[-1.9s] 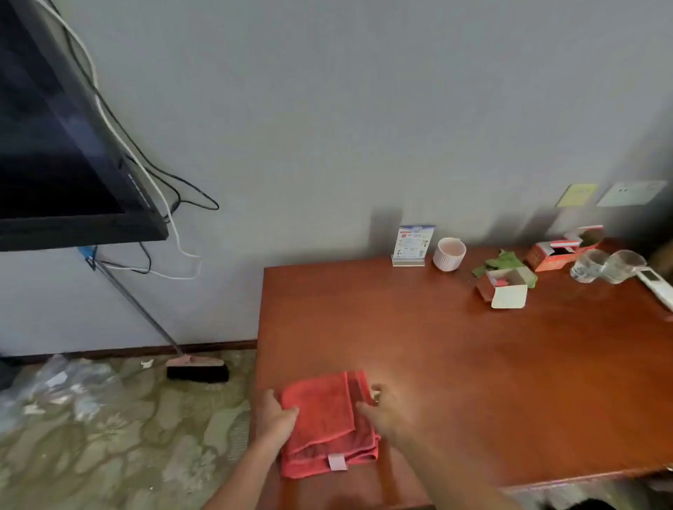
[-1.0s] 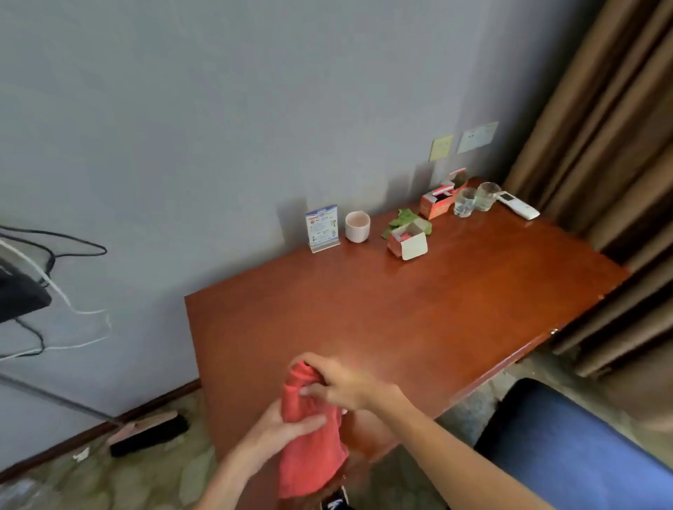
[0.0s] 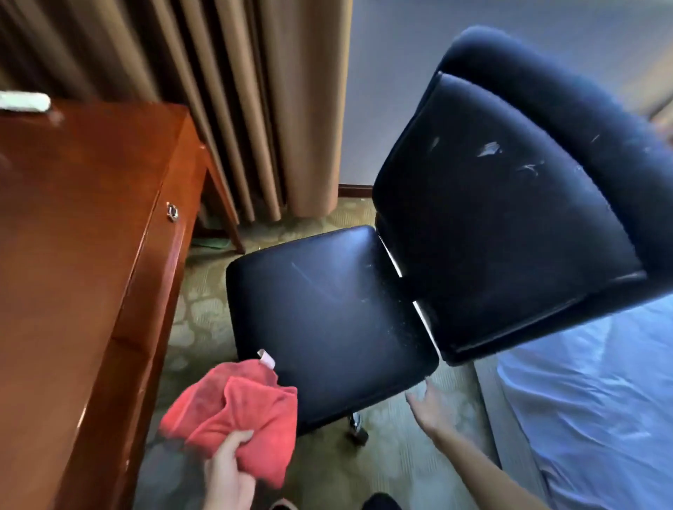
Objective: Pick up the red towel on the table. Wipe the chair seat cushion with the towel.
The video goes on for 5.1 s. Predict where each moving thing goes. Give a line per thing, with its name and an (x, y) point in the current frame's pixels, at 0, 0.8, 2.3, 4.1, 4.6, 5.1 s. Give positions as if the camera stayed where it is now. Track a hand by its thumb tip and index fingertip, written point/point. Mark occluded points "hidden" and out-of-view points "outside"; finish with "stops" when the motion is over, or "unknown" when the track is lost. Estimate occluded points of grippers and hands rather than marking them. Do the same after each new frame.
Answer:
red towel: (237, 415) (264, 377) (387, 364) (375, 331) (389, 410) (411, 384)
black leather office chair: (415, 273) (390, 305) (352, 282) (348, 283) (345, 282) (343, 294)
left hand: (257, 447)/(255, 431) (273, 378)/(273, 366) (385, 397)/(414, 376) (388, 350)/(395, 324) (377, 430)/(381, 412) (398, 420)/(422, 400)
right hand: (412, 392)/(431, 376) (394, 348)/(430, 339) (414, 321)/(420, 308) (420, 319)/(424, 303) (425, 316)/(424, 303) (432, 344)/(428, 333)

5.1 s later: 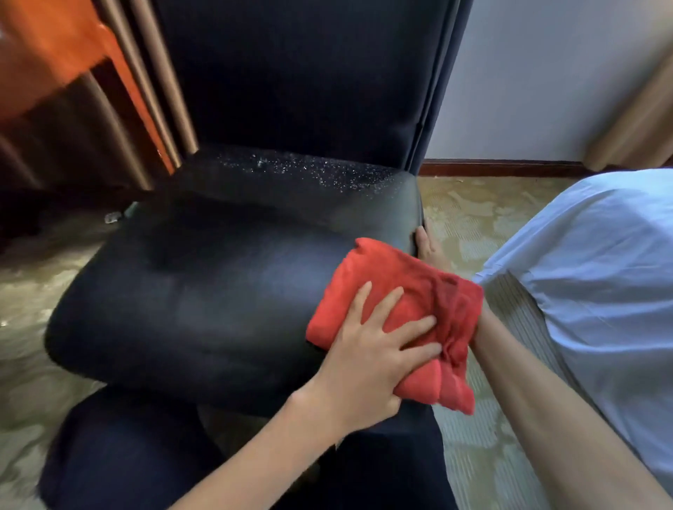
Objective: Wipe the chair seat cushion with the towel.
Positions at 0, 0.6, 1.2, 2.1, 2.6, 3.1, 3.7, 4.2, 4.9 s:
red towel: (400, 321) (335, 301) (179, 247) (209, 353) (260, 363) (148, 250) (228, 202) (142, 239) (256, 253)
black leather office chair: (284, 195) (291, 188) (287, 198) (283, 185) (286, 187) (286, 177) (288, 175) (278, 161) (273, 162)
left hand: (376, 391)/(422, 352) (350, 365)/(377, 305) (223, 280)/(231, 230) (277, 399)/(266, 339) (254, 405)/(247, 368) (196, 260)/(184, 227) (206, 235)/(242, 205) (189, 273)/(210, 228) (268, 281)/(261, 250)
right hand: (435, 280)/(428, 269) (391, 264)/(390, 247) (394, 259)/(390, 236) (400, 248)/(395, 229) (400, 248)/(395, 229) (399, 247)/(395, 228) (400, 246)/(394, 226) (340, 243)/(363, 246) (358, 249)/(377, 233)

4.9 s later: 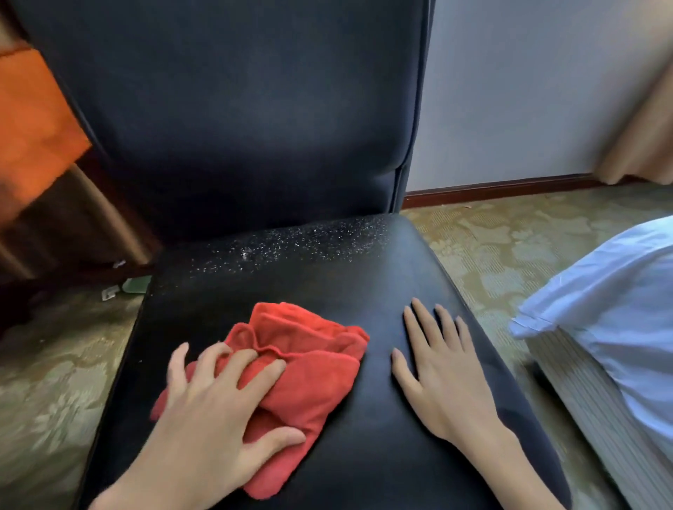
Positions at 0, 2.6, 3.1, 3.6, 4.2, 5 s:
red towel: (279, 384) (338, 434) (360, 482) (209, 498) (309, 314) (283, 304)
black leather office chair: (284, 252) (290, 267) (278, 272) (293, 283) (291, 241) (291, 239)
left hand: (299, 430)/(282, 372) (368, 467)/(376, 410) outside/(402, 473) (249, 490)/(219, 427) (326, 293)/(318, 259) (306, 304)/(306, 264)
right hand: (398, 352)/(414, 321) (459, 402)/(443, 376) (450, 398)/(444, 351) (443, 423)/(437, 371) (391, 317)/(392, 304) (399, 310)/(402, 289)

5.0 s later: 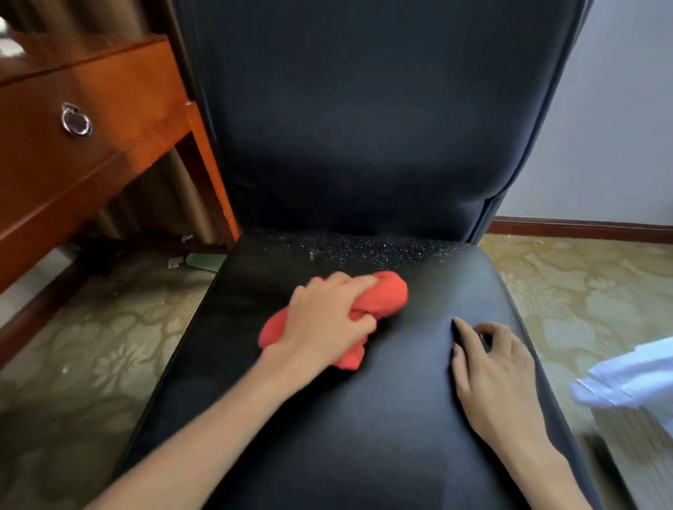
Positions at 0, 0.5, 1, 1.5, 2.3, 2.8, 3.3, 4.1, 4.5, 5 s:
red towel: (342, 315) (179, 323) (330, 332) (493, 302) (552, 344) (237, 243) (471, 255) (286, 244) (313, 246) (345, 249)
black leather office chair: (357, 250) (365, 259) (361, 256) (372, 254) (367, 250) (366, 245) (377, 238) (373, 247) (372, 231) (387, 263)
left hand: (365, 321)/(371, 280) (193, 314)/(204, 275) (338, 346)/(358, 304) (510, 321)/(534, 290) (582, 370)/(600, 350) (245, 250)/(229, 232) (494, 267)/(507, 258) (330, 238)/(318, 236) unknown
right hand: (462, 348)/(466, 325) (462, 346)/(466, 325) (467, 350)/(470, 331) (439, 366)/(427, 349) (430, 427)/(417, 395) (427, 414)/(416, 370) (427, 406)/(409, 376) (424, 409)/(409, 369) (519, 325)/(476, 308) (425, 414)/(415, 374)

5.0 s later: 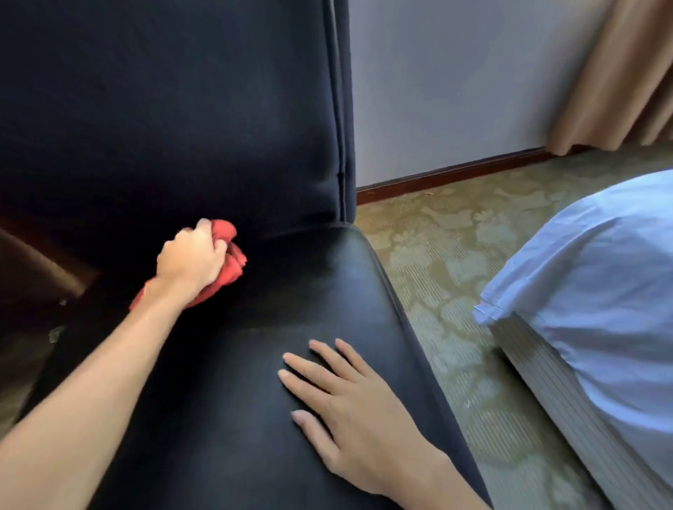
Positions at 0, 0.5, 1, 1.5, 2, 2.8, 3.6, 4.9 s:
red towel: (205, 265) (385, 247) (375, 336) (347, 295) (151, 277) (214, 479) outside (282, 232)
black leather office chair: (221, 273) (229, 254) (204, 262) (176, 265) (181, 278) (156, 302) (138, 349) (226, 303)
left hand: (216, 240)/(204, 233) (396, 253)/(410, 228) (369, 356)/(405, 320) (354, 298)/(374, 259) (184, 274)/(180, 238) outside/(246, 454) outside (301, 224)/(293, 196)
right hand: (295, 414)/(285, 375) (294, 416)/(282, 377) (296, 426)/(284, 409) (303, 415)/(291, 408) (301, 402)/(289, 395) (316, 356)/(309, 342) (324, 355)/(331, 315) (443, 370)/(457, 351)

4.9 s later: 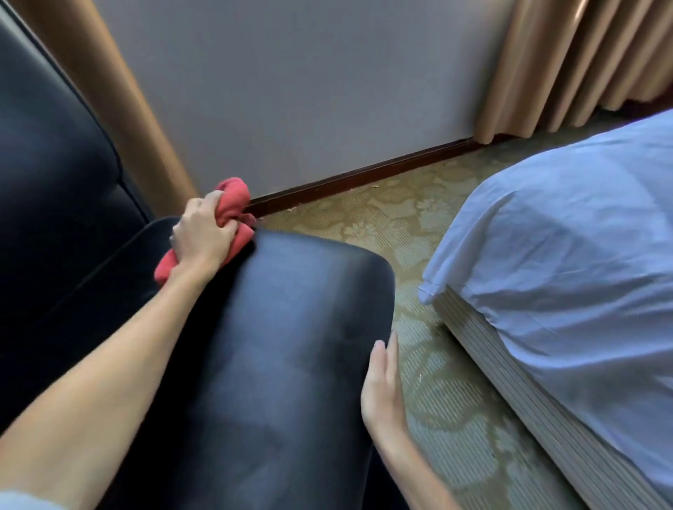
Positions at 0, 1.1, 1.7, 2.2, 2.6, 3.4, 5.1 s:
red towel: (216, 229) outside outside outside outside outside outside
black leather office chair: (158, 305) (41, 380) (8, 430) (13, 476) outside outside outside
left hand: (234, 220)/(224, 193) outside/(285, 467) outside outside outside outside outside/(33, 434)
right hand: (379, 343)/(393, 325) (308, 329)/(305, 298) (245, 404)/(239, 356) (155, 484)/(162, 408) (167, 469)/(167, 404) (158, 491)/(161, 410) (161, 405)/(156, 366)

